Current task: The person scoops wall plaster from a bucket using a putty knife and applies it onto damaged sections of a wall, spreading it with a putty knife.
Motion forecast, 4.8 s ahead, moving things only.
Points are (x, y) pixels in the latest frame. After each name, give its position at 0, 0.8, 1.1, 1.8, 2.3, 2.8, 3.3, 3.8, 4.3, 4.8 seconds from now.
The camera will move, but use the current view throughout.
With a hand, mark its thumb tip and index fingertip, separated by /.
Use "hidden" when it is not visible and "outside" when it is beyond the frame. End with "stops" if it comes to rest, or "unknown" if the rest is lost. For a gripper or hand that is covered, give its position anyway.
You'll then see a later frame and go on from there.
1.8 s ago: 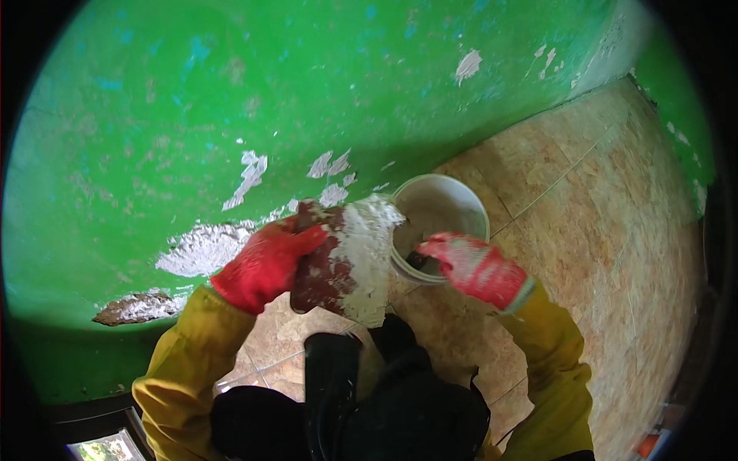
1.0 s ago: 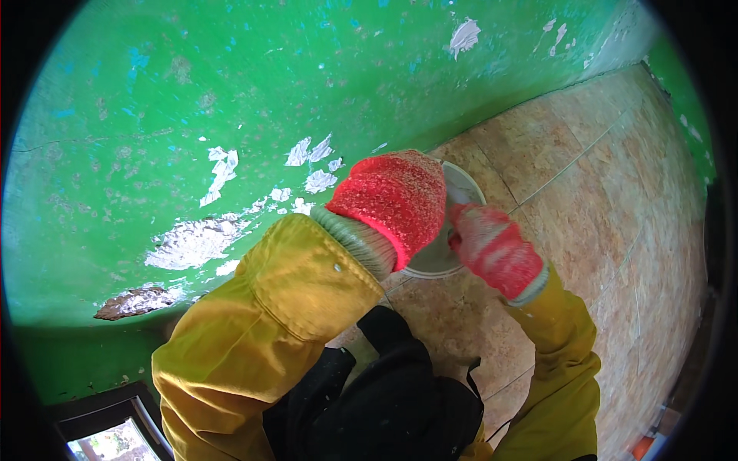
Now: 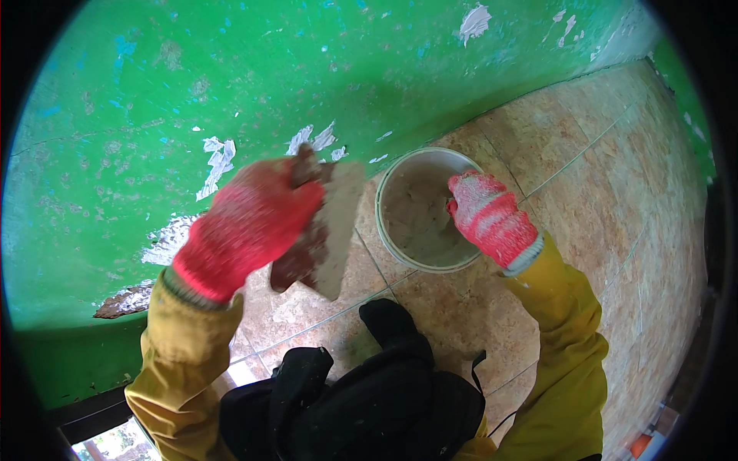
wide flat red scraper: (323, 228) (226, 344) (217, 348) (222, 342) (239, 340) hidden hidden hidden hidden hidden
left hand: (319, 197)/(312, 202) (203, 356)/(214, 343) (210, 367)/(217, 356) (218, 357)/(219, 351) (228, 307)/(222, 294) (381, 219)/(358, 193) (390, 218)/(381, 206) (392, 217)/(387, 207) (390, 212)/(381, 197) (390, 215)/(378, 198)

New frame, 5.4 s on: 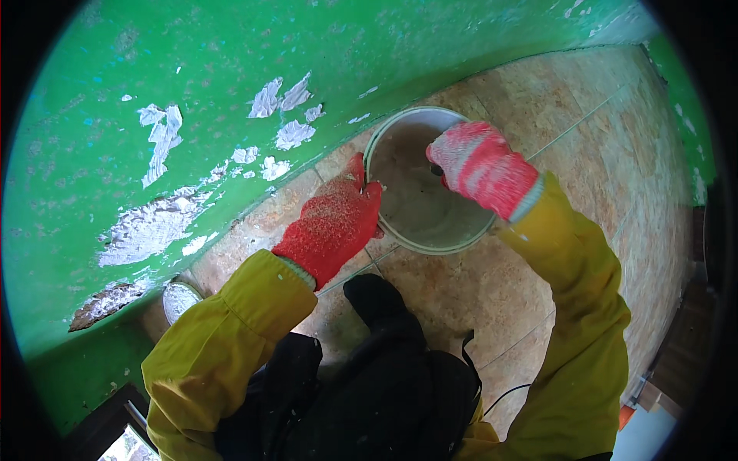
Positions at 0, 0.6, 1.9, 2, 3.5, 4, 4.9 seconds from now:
white plaster bucket with magenta label: (430, 181) (427, 180) (430, 175) (428, 183) (229, 418) (231, 427) (231, 433)
black-handled putty knife: (437, 171) (437, 162) (440, 171) (437, 185) (219, 407) (226, 412) (227, 411)
left hand: (380, 190)/(369, 172) (376, 186)/(360, 164) (378, 187)/(361, 165) (379, 187)/(362, 165) (254, 441)/(244, 435) (257, 440)/(250, 439) (251, 443)/(245, 440)
right hand: (451, 175)/(447, 165) (449, 168)/(449, 155) (440, 173)/(450, 159) (441, 175)/(449, 162) (221, 403)/(210, 397) (225, 414)/(217, 407) (223, 412)/(216, 407)

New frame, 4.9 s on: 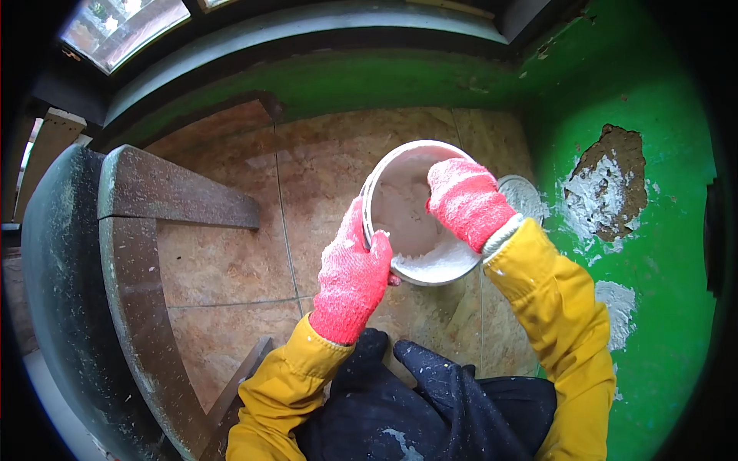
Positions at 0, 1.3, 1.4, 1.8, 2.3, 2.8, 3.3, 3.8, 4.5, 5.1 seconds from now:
right hand: (431, 196)/(439, 187) (445, 202)/(442, 192) (442, 205)/(439, 196) (451, 206)/(447, 193) (451, 202)/(449, 194) (440, 204)/(441, 197) (443, 205)/(442, 194) (441, 212)/(447, 197) (438, 208)/(444, 193) (441, 206)/(446, 193)

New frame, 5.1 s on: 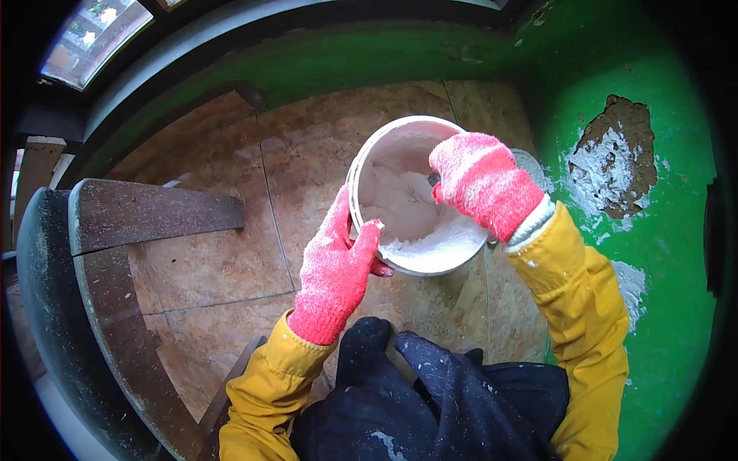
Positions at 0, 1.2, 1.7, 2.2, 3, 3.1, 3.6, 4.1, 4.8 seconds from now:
white plaster bucket with magenta label: (419, 196) (417, 200) (422, 201) (420, 204) (442, 220) (451, 223) (487, 238) (520, 251) (517, 236)
black-handled putty knife: (434, 180) hidden hidden (379, 192) (436, 197) (446, 201) (464, 238) (472, 256) (465, 254)
left hand: (373, 226)/(360, 189) (368, 225)/(349, 189) (371, 225)/(355, 187) (366, 225)/(348, 187) (388, 187)/(384, 180) (407, 190)/(405, 181) (452, 218)/(456, 204) (500, 259)/(511, 242) (502, 246)/(511, 231)
right hand: (439, 190)/(443, 175) (423, 192)/(421, 183) (421, 189)/(413, 181) (411, 188)/(404, 176) (442, 205)/(449, 199) (453, 214)/(462, 206) (467, 259)/(473, 249) (470, 267)/(467, 248) (473, 258)/(462, 242)

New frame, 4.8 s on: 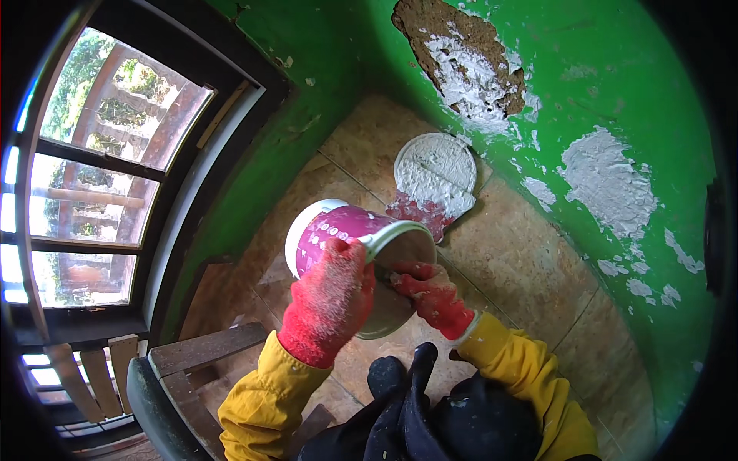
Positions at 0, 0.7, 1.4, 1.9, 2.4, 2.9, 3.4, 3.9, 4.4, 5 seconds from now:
white plaster bucket with magenta label: (361, 256) (310, 230) stops
wide flat red scraper: (429, 207) (429, 207) (429, 207) (422, 195) (435, 202) (439, 194) (435, 117) (445, 103) (441, 114) (436, 116)
black-handled putty knife: (390, 278) (467, 201) (458, 195) (486, 195) (511, 204) (515, 222) (474, 198) (477, 202) (476, 199) (459, 192)
left hand: (365, 269)/(362, 253) (260, 242)/(258, 245) (420, 238)/(414, 234) (411, 204)/(414, 196) (411, 214)/(421, 206) (410, 209)/(417, 200) (415, 152)/(414, 145) (420, 138)/(418, 129) (428, 154)/(426, 144) (432, 161)/(431, 153)
right hand: (394, 278)/(387, 268) (487, 225)/(486, 206) (482, 223)/(485, 204) (504, 217)/(505, 196) (518, 222)/(521, 206) (520, 236)/(522, 222) (490, 222)/(484, 202) (481, 238)/(479, 213) (475, 244)/(479, 227) (471, 189)/(462, 164)

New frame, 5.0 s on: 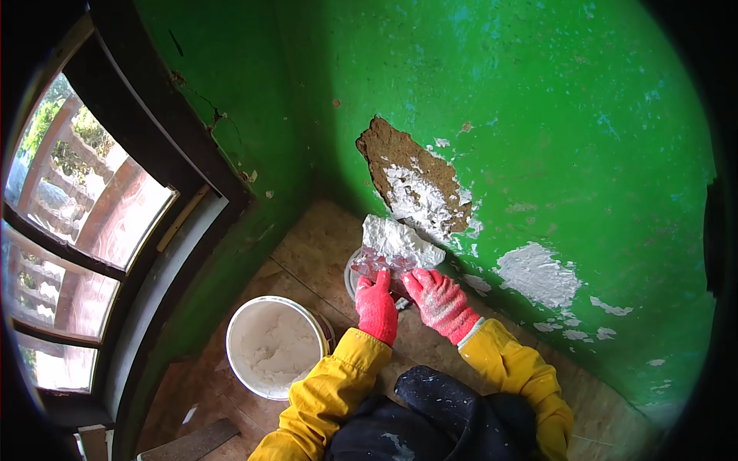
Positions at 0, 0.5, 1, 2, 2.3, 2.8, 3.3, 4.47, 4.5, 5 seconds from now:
wide flat red scraper: (395, 249) (394, 235) (401, 211) (442, 182) (449, 188) (411, 227) (434, 227) (402, 254) (402, 254) (403, 248)
black-handled putty knife: (404, 303) (404, 303) (404, 303) (404, 303) (404, 303) (404, 303) (404, 303) (420, 301) stops
left hand: (382, 270)/(380, 261) (389, 242)/(392, 244) (423, 226)/(414, 220) (448, 249)/(444, 234) (440, 262)/(442, 249) (416, 260)/(422, 255) (435, 271)/(438, 257) (394, 269)/(395, 262) (394, 269)/(394, 262) (399, 261)/(400, 255)
right hand: (419, 294)/(410, 274) (421, 268)/(414, 253) (435, 233)/(439, 227) (470, 208)/(476, 206) (489, 220)/(488, 215) (436, 248)/(443, 245) (457, 268)/(459, 250) (434, 317)/(435, 298) (434, 319)/(436, 300) (438, 323)/(439, 302)

